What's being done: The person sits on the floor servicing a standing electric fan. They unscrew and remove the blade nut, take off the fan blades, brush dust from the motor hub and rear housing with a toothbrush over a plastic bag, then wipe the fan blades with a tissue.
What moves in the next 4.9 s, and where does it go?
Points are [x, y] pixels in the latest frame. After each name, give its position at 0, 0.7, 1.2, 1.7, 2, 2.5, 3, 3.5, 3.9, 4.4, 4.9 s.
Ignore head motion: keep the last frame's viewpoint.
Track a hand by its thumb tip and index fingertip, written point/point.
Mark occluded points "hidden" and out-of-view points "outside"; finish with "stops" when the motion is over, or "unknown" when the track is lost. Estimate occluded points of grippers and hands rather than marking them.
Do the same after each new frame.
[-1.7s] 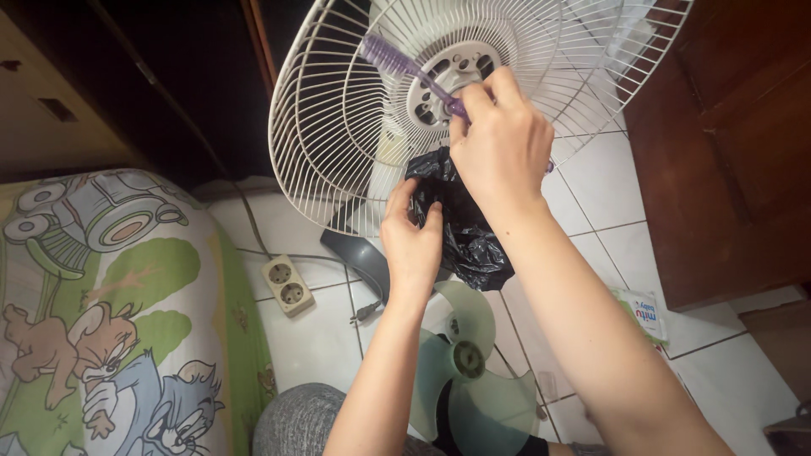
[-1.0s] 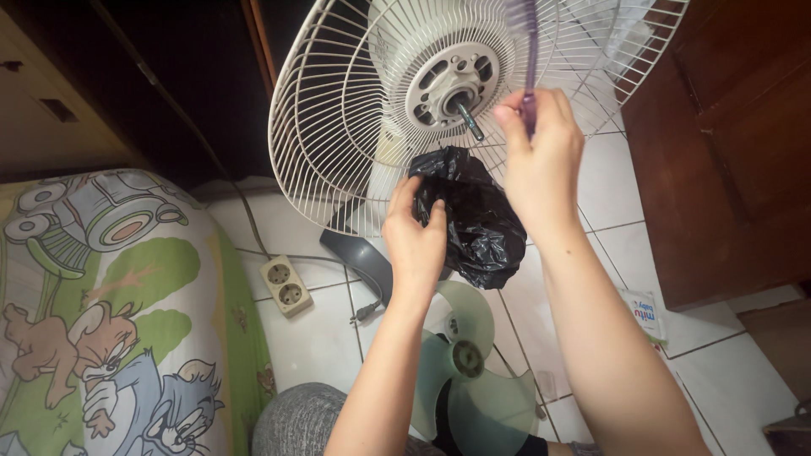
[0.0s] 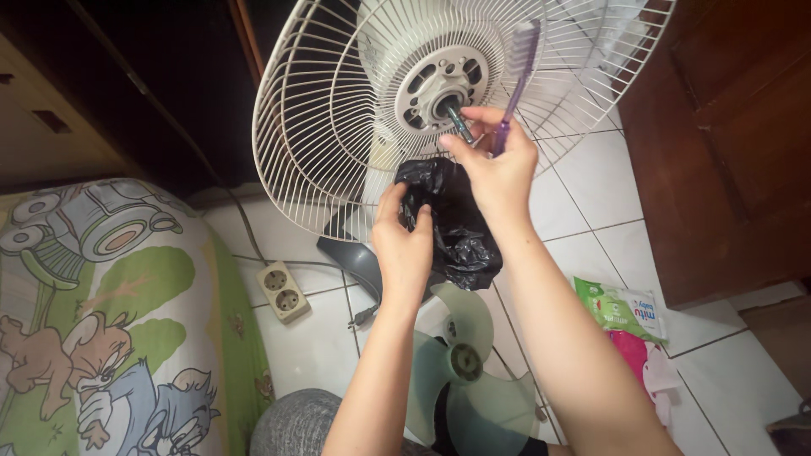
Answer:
purple toothbrush: [511, 108] [510, 113] [522, 132] [551, 177] [540, 177] [504, 152] [542, 123] [547, 92] [549, 92] [529, 133] [580, 156]
black plastic bag: [454, 224] [431, 225] [438, 226] [445, 224] [456, 228] [456, 221] [460, 219] [473, 218] [469, 216] stops
left hand: [425, 208]/[404, 184] [411, 212]/[390, 191] [412, 211]/[392, 190] [415, 209]/[393, 186] [424, 210]/[408, 190] [425, 200]/[407, 178] [429, 197]/[410, 175] [444, 195]/[424, 173] [438, 194]/[417, 172] stops
right hand: [445, 136]/[468, 112] [446, 118]/[453, 116] [464, 133]/[469, 131] [491, 174]/[495, 172] [499, 194]/[497, 190] [506, 177]/[505, 150] [589, 139]/[566, 106] [577, 94]/[554, 76] [560, 115]/[557, 83] [536, 158]/[533, 126] [554, 182]/[552, 154]

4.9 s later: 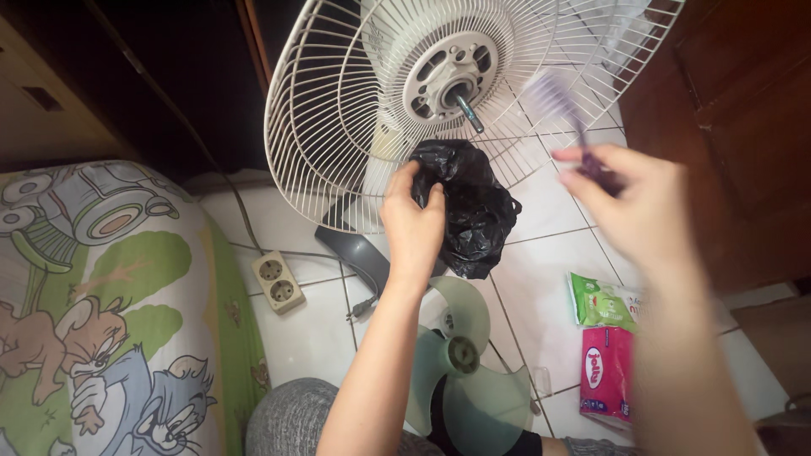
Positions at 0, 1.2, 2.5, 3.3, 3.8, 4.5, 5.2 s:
purple toothbrush: [585, 149] [575, 126] [504, 189] [520, 179] [518, 76] [466, 76] [507, 78]
black plastic bag: [465, 206] [462, 213] [475, 228] [472, 218] [476, 220] [459, 222] [464, 217]
left hand: [437, 186]/[417, 162] [434, 190]/[415, 167] [446, 236]/[425, 171] [439, 222]/[413, 167] stops
right hand: [558, 176]/[557, 147] [518, 137]/[523, 137] [509, 218]/[500, 199] [510, 197]/[522, 162] [479, 113]/[493, 89] [460, 105]/[473, 93] [484, 115]/[493, 117]

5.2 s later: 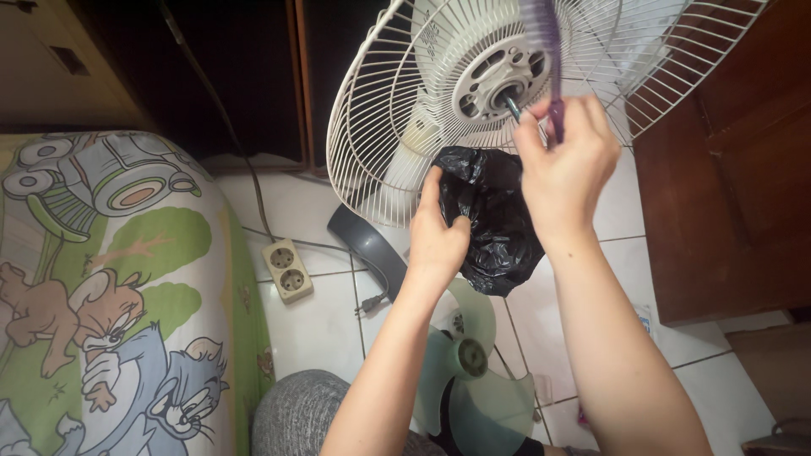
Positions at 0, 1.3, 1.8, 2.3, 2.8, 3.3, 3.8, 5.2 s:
purple toothbrush: [556, 82] [556, 73] [535, 58] [599, 73] [594, 103] [562, 182] [543, 137] [571, 149]
right hand: [527, 118]/[536, 121] [516, 99]/[534, 93] [510, 91]/[524, 93] [545, 87]/[546, 87] [550, 115]/[552, 115] [533, 200]/[539, 191] [544, 163]/[554, 126] [595, 165]/[589, 142]

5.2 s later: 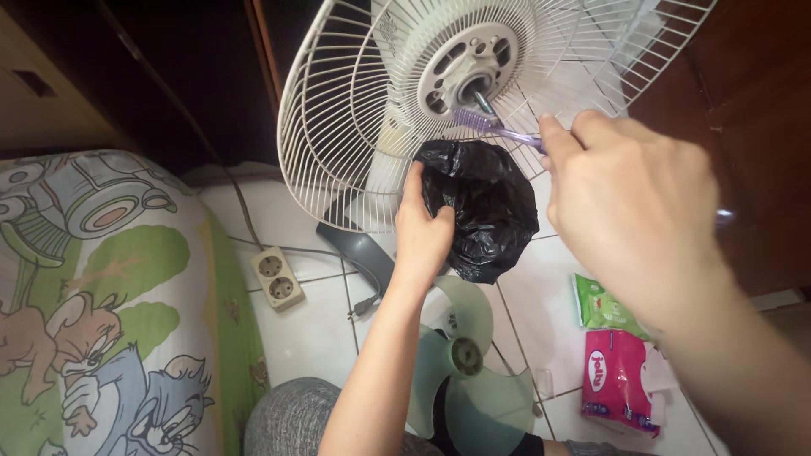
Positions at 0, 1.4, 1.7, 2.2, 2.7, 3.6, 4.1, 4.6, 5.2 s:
purple toothbrush: [539, 142] [558, 108] [556, 91] [497, 78] [513, 90] [571, 76] [579, 94] [599, 70] [493, 61]
black plastic bag: [479, 208] [488, 197] [484, 197] [490, 191] [486, 187] [481, 187] [481, 190] [484, 190] [478, 203]
left hand: [443, 209]/[415, 162] [453, 194]/[431, 145] [451, 191]/[432, 142] [458, 173]/[467, 137] [453, 166]/[473, 142] [445, 165]/[461, 137] [445, 167]/[462, 140] [447, 169]/[466, 142] [449, 175]/[467, 149]
right hand: [564, 157]/[556, 133] [587, 134]/[579, 109] [598, 116]/[584, 88] [592, 78]/[597, 66] [598, 82]/[601, 69] [599, 92]/[600, 67] [602, 119]/[600, 89] [590, 100]/[595, 78] [473, 94]/[491, 83]

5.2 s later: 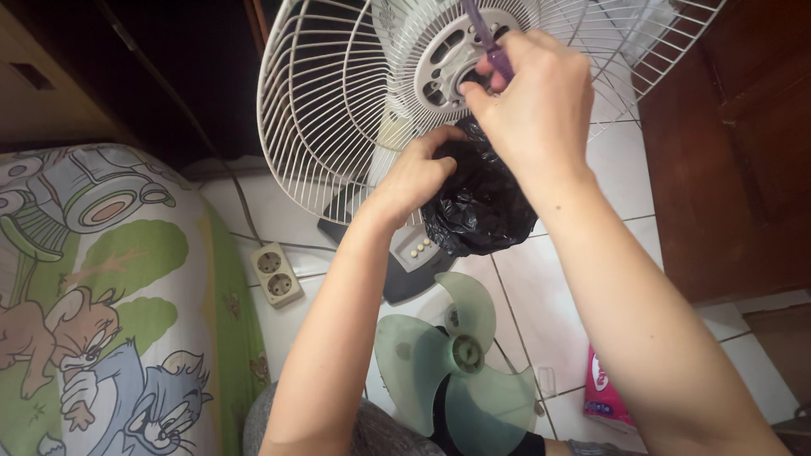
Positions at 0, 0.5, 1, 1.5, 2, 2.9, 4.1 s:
purple toothbrush: [492, 51] [521, 54] [540, 57] [662, 153] [731, 239] [526, 83] [599, 171]
black plastic bag: [478, 196] [479, 191] [480, 189] [480, 186] [479, 184] [465, 219] [477, 194]
left hand: [448, 168]/[467, 142] [446, 167]/[466, 140] [448, 166]/[467, 140] [442, 165]/[463, 140] [440, 163]/[452, 133] [452, 177]/[466, 151] [444, 174]/[460, 147]
right hand: [472, 85]/[490, 73] [496, 70]/[512, 66] [502, 78]/[511, 81] [576, 153]/[587, 148] [643, 206]/[662, 200] [464, 91]/[472, 95] [544, 153]/[546, 154]

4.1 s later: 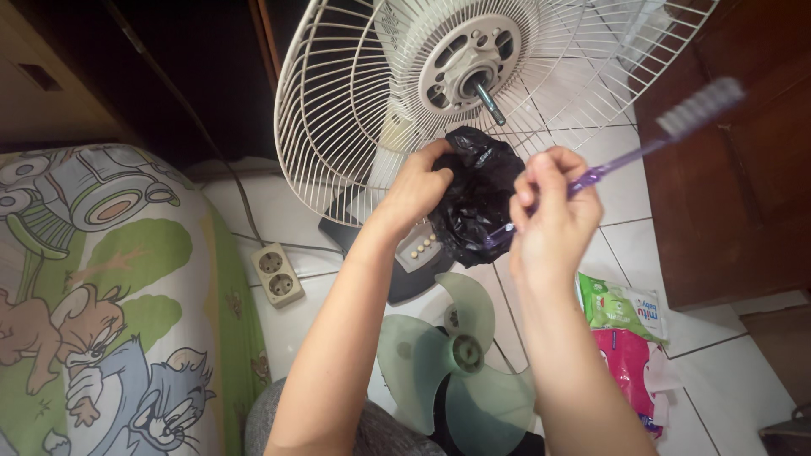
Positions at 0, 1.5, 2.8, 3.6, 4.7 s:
purple toothbrush: [596, 174] [530, 64] [567, 183] [569, 252] [561, 308]
black plastic bag: [476, 196] [470, 198] [535, 245] [621, 292] [654, 341]
left hand: [445, 176]/[460, 150] [445, 177]/[458, 152] [462, 232]/[455, 165] [533, 272]/[545, 220] [445, 319]/[425, 319]
right hand: [542, 156]/[544, 157] [489, 79]/[493, 86] [523, 216]/[519, 204] [562, 270]/[560, 262] [543, 306]/[552, 300]

